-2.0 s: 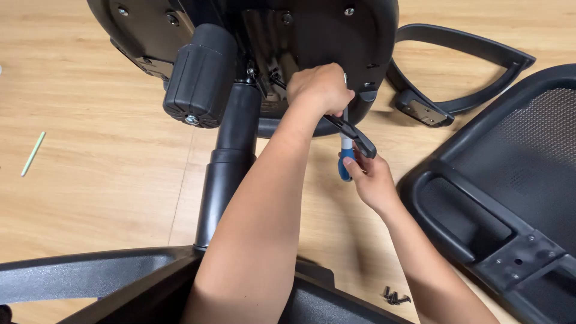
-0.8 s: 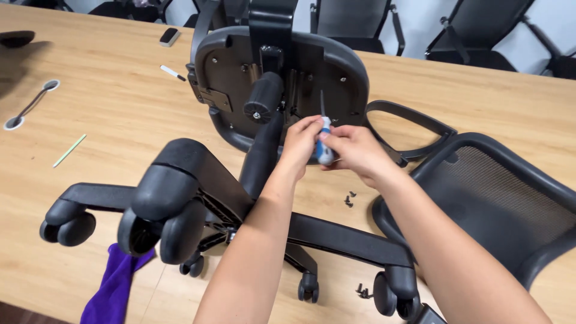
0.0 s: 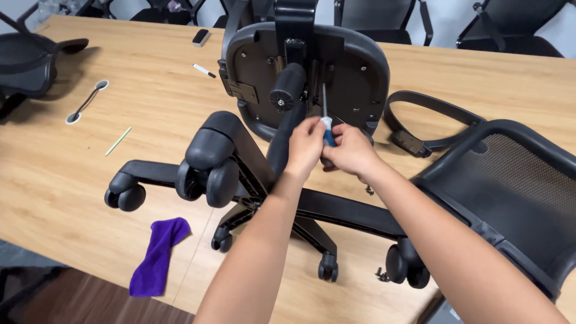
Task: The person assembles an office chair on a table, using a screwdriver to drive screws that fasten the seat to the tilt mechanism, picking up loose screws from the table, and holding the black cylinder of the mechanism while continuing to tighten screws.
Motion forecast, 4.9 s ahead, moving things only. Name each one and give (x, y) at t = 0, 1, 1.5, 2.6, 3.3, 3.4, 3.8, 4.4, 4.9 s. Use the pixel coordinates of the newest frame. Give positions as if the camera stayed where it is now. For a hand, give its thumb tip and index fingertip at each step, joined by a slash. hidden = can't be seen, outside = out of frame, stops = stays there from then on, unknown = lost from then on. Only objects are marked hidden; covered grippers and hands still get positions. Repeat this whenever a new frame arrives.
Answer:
left hand: (321, 122)/(320, 118) (311, 126)/(319, 132) (322, 113)/(329, 117) stops
right hand: (321, 149)/(325, 137) (303, 144)/(310, 133) (306, 138)/(314, 123) (304, 137)/(311, 122) (315, 137)/(305, 130) (312, 139)/(304, 130) (312, 140)/(304, 134) (312, 140)/(304, 134) (316, 137)/(307, 136)

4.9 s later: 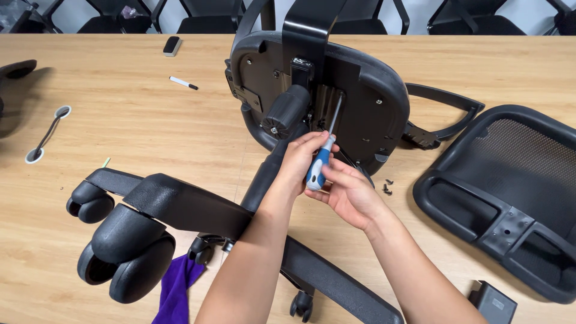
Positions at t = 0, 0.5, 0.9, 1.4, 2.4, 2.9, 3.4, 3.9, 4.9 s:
blue and white screwdriver: (328, 145) (329, 145) (331, 145) (331, 145) (317, 188) (319, 189) (284, 189) (258, 187) (256, 185)
left hand: (326, 133)/(333, 136) (327, 132)/(334, 137) (329, 133)/(335, 139) (330, 134)/(336, 139) (301, 123)/(269, 116) (298, 118)/(265, 107) (283, 179)/(272, 165) (268, 226)/(244, 200) (252, 234)/(241, 223)
right hand: (327, 164)/(316, 162) (329, 157)/(316, 158) (330, 158)/(317, 158) (332, 157)/(319, 157) (315, 210)/(316, 198) (318, 213)/(317, 202) (285, 216)/(275, 184) (261, 184)/(257, 183) (267, 134)/(257, 132)

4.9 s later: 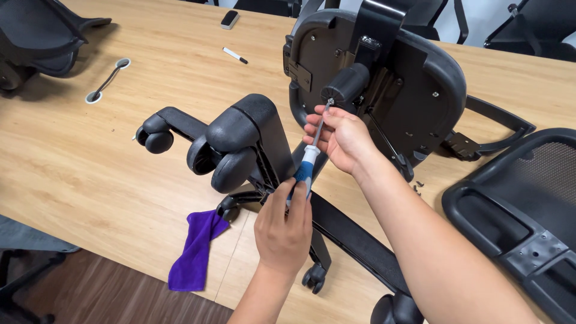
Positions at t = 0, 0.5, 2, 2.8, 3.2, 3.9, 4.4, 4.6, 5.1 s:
blue and white screwdriver: (311, 154) (310, 150) (313, 146) (323, 147) (313, 58) (274, 117) (276, 110) (278, 109) (279, 105)
left hand: (306, 195)/(300, 181) (310, 187)/(295, 175) (315, 183)/(286, 175) (233, 147)/(239, 152) (229, 117)/(228, 98) (241, 148)/(231, 130) (238, 142)/(233, 124) (241, 134)/(237, 118) (238, 128)/(237, 101)
right hand: (327, 112)/(317, 108) (327, 111)/(314, 109) (328, 105)/(316, 107) (327, 108)/(319, 107) (349, 48)/(331, 45) (312, 92)/(304, 94) (314, 89)/(306, 90) (314, 91)/(306, 90) (311, 91)/(304, 94)

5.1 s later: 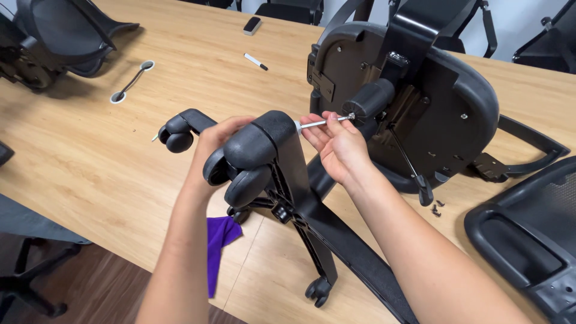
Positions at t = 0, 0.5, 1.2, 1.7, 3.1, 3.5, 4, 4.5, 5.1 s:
blue and white screwdriver: (300, 126) (307, 135) (337, 137) (324, 165) (320, 173) (318, 173) (320, 176) (319, 169) (322, 168)
left hand: (257, 150)/(257, 122) (161, 100)/(166, 85) (320, 174)/(312, 143) (317, 216)/(303, 195) (318, 210)/(296, 197) (318, 206)/(295, 203) (305, 208)/(310, 224) (310, 209)/(306, 220) (297, 203)/(310, 223)
right hand: (334, 112)/(326, 114) (340, 117)/(331, 114) (350, 114)/(337, 113) (346, 120)/(337, 122) (371, 91)/(359, 95) (369, 89)/(356, 95) (380, 98)/(347, 106) (326, 156)/(319, 159) (333, 154)/(326, 144)

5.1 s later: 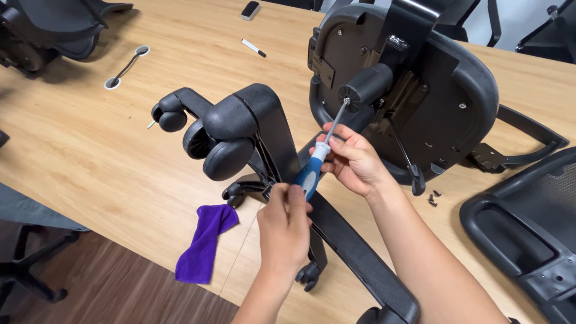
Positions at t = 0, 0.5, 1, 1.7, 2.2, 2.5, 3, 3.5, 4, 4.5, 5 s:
blue and white screwdriver: (321, 151) (327, 154) (328, 158) (321, 160) (319, 169) (323, 176) (318, 179) (337, 148) (328, 144) stops
left hand: (296, 185)/(308, 206) (326, 200)/(295, 170) (332, 204)/(325, 171) (329, 201)/(311, 184) (318, 204)/(296, 184) (328, 212)/(310, 195) (321, 216)/(303, 188) (340, 182)/(327, 160) (339, 172)/(319, 142) (336, 172)/(322, 145) (337, 172)/(324, 147)
right hand: (333, 139)/(326, 128) (338, 133)/(326, 121) (338, 136)/(327, 121) (352, 102)/(341, 101) (351, 105)/(341, 106) (348, 112)/(337, 107) (356, 117)/(341, 112) (359, 119)/(341, 108) (366, 119)/(351, 114) (362, 116)/(349, 114) (359, 112)/(342, 109)

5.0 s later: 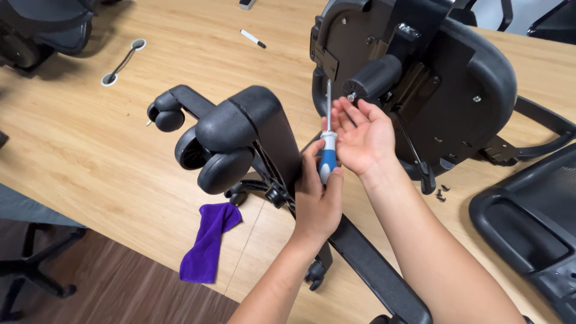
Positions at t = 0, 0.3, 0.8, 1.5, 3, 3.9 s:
left hand: (338, 167)/(324, 140) (337, 168)/(324, 144) (337, 168)/(324, 142) (336, 174)/(329, 151) stops
right hand: (360, 102)/(342, 100) (365, 107)/(354, 107) (359, 100)/(337, 99) (368, 105)/(352, 106) (351, 98)/(337, 92) (352, 96)/(336, 95)

